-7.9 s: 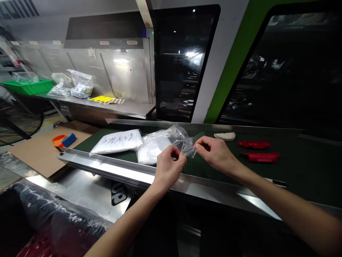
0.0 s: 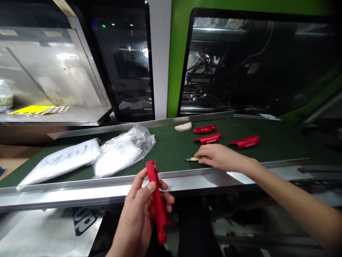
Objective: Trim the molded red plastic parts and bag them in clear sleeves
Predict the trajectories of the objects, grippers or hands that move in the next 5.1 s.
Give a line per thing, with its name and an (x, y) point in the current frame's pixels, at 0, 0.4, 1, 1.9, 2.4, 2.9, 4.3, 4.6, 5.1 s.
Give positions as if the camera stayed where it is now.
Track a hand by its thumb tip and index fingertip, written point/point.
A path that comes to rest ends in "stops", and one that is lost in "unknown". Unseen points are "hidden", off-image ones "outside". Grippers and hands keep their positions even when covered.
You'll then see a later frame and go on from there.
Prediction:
red molded plastic part: (157, 201) (165, 228) (161, 245) (155, 249) (148, 239) (145, 245) outside outside outside
trimming knife with pale handle: (199, 159) (199, 161) (176, 196) (168, 220) (193, 245) hidden (190, 232) (191, 233) (193, 236)
left hand: (156, 177)/(155, 169) (162, 193)/(172, 198) (157, 209)/(169, 213) (149, 206)/(160, 210) (144, 199)/(150, 205) (150, 204)/(152, 207) (161, 256)/(169, 256) outside/(168, 252) outside/(169, 256)
right hand: (199, 157)/(195, 158) (198, 164)/(192, 163) (189, 204)/(169, 194) (194, 228)/(167, 222) (193, 256)/(169, 256) unknown

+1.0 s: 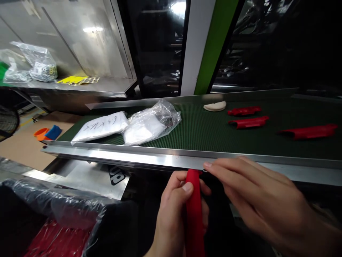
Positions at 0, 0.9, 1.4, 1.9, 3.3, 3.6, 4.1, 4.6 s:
red molded plastic part: (194, 213) (188, 214) (181, 204) (178, 208) (187, 236) (189, 238) (190, 241) (204, 256)
trimming knife with pale handle: (214, 172) (201, 193) (229, 222) hidden (228, 210) (228, 211) (231, 214) (235, 198)
left hand: (190, 180)/(201, 187) (181, 176)/(192, 182) (177, 169)/(182, 175) (183, 175)/(183, 178) (197, 222)/(205, 225) (190, 221)/(201, 221) (190, 222)/(203, 224) outside
right hand: (227, 183)/(207, 169) (231, 207)/(202, 195) (225, 230)/(200, 224) unknown

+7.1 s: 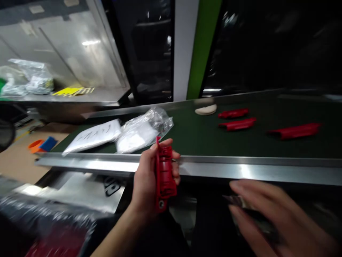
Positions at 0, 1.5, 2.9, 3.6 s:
red molded plastic part: (165, 173) (193, 129) stops
red molded plastic part: (296, 131) (187, 230) outside (180, 249)
trimming knife with pale handle: hidden (234, 197) (193, 217) (218, 253)
left hand: (160, 143)/(173, 140) (180, 209)/(193, 194) (170, 221)/(182, 225) (163, 207)/(177, 208)

